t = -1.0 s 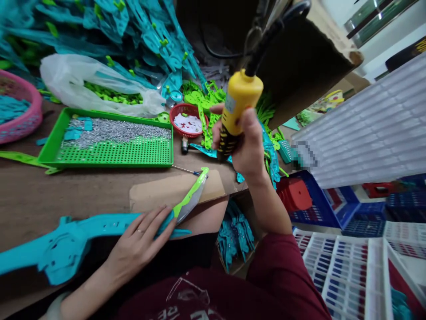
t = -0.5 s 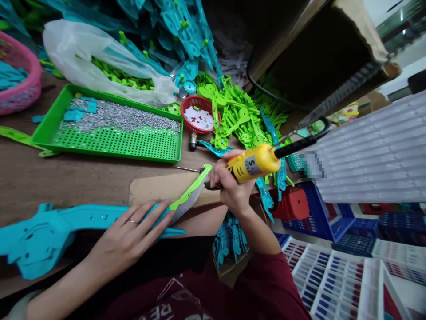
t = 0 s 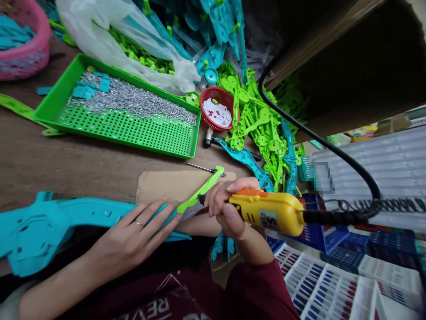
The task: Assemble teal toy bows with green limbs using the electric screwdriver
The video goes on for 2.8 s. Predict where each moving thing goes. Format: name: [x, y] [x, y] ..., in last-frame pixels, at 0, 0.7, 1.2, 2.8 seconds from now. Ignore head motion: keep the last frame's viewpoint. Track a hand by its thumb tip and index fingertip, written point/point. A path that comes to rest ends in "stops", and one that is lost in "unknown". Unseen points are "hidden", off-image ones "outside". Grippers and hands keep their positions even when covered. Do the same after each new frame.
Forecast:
yellow electric screwdriver: [261, 210] hidden [187, 40] hidden
assembled teal bow with green limb: [47, 231] [41, 230] [72, 209] [74, 210]
left hand: [159, 232]/[181, 215] [157, 229]/[171, 221] [172, 213]/[185, 198] [160, 208]/[170, 201]
right hand: [220, 205]/[228, 188] [217, 229]/[233, 186] [162, 57]/[180, 54] unknown

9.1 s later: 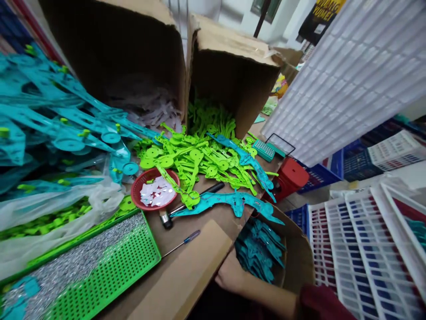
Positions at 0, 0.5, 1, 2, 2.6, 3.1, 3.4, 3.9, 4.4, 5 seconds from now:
open teal bow half with green limb: [234, 202] [234, 202] [235, 200] [204, 245] [173, 256] [176, 254] [177, 254] [177, 254] [176, 252] [180, 249]
right hand: [210, 270]/[207, 263] [221, 240]/[220, 232] [217, 203]/[213, 190] [194, 266]/[177, 273] outside [148, 318]/[150, 306] [146, 313]/[154, 311] [145, 309]/[150, 310] [149, 300]/[150, 313] [144, 309]/[149, 316]

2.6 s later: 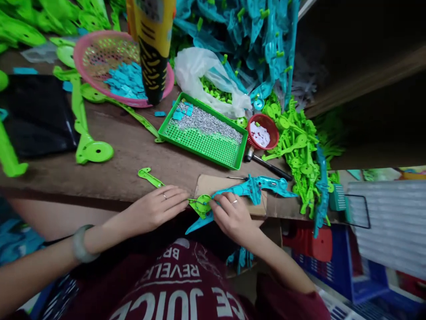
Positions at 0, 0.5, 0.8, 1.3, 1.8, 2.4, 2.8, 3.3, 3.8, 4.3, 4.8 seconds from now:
left hand: [177, 207]/[188, 205] [174, 199]/[188, 197] [176, 198]/[189, 195] [175, 196]/[189, 194] [175, 193]/[183, 191] [213, 220]/[217, 206] [208, 215]/[216, 204] stops
right hand: [214, 209]/[209, 204] [215, 198]/[215, 195] [214, 195]/[214, 199] [216, 193]/[214, 196] [218, 192]/[214, 198] [215, 192]/[213, 198] [244, 197]/[241, 188] [228, 196]/[224, 195] [229, 194]/[228, 197] [235, 194]/[230, 197] [227, 193]/[227, 195]

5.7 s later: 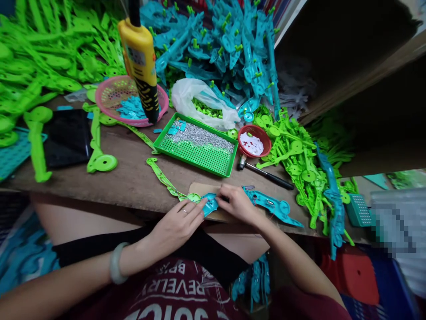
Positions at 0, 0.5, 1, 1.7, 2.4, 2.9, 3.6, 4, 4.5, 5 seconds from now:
open teal bow half with green limb: [246, 198] [240, 193] [237, 192] [241, 195] [237, 193] [241, 196] [240, 196] [241, 196] [241, 197] [237, 199]
left hand: [197, 218]/[202, 212] [168, 212]/[164, 205] [167, 202]/[173, 185] [165, 210]/[175, 198] [165, 187]/[169, 184] [217, 222]/[218, 209] [174, 206]/[173, 201] [174, 207]/[171, 204] [187, 209]/[191, 200] [204, 205]/[211, 196]
right hand: [217, 198]/[219, 202] [212, 192]/[212, 196] [211, 191]/[212, 196] [212, 191]/[213, 196] [211, 191]/[212, 196] [213, 192]/[213, 196] [211, 193]/[211, 195] [207, 193]/[210, 197] [206, 193]/[208, 196] [216, 193]/[213, 198]

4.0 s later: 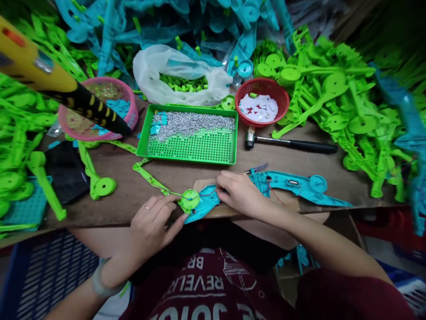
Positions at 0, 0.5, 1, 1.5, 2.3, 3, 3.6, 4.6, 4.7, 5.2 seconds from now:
open teal bow half with green limb: [260, 182] [260, 184] [254, 190] [252, 195] [252, 195] [254, 196] [255, 195] [253, 189] [253, 189] [254, 193]
left hand: [183, 213]/[178, 212] [196, 215]/[196, 205] [215, 204]/[222, 191] [213, 204]/[221, 191] [216, 201]/[220, 195] [216, 201]/[221, 197] [215, 203]/[222, 194] [214, 202]/[220, 193] [214, 202]/[220, 194] [213, 205]/[221, 196]
right hand: [217, 188]/[222, 193] [216, 188]/[219, 191] [225, 188]/[224, 193] [233, 189]/[230, 193] [236, 190]/[231, 192] [238, 189]/[237, 192] [230, 192]/[228, 195] [235, 191]/[228, 192] [236, 191]/[228, 191] [229, 188]/[232, 191]

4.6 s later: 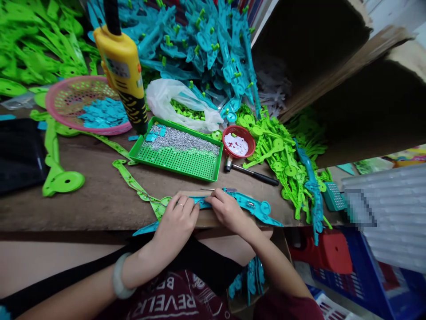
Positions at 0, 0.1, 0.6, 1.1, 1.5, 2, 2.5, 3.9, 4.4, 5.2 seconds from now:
open teal bow half with green limb: [225, 202] [225, 202] [225, 205] [224, 205] [221, 206] [221, 212] [218, 213] hidden hidden [214, 203]
left hand: [191, 210]/[197, 203] [191, 210]/[197, 203] [191, 212]/[198, 206] [191, 211]/[198, 203] [190, 210]/[197, 204] [194, 211]/[203, 206] [191, 215]/[204, 208] unknown
right hand: [211, 202]/[204, 202] [212, 202]/[204, 202] [207, 199]/[208, 202] [209, 202]/[207, 207] [211, 209]/[208, 205] [219, 213]/[209, 208] [245, 244]/[247, 237] unknown

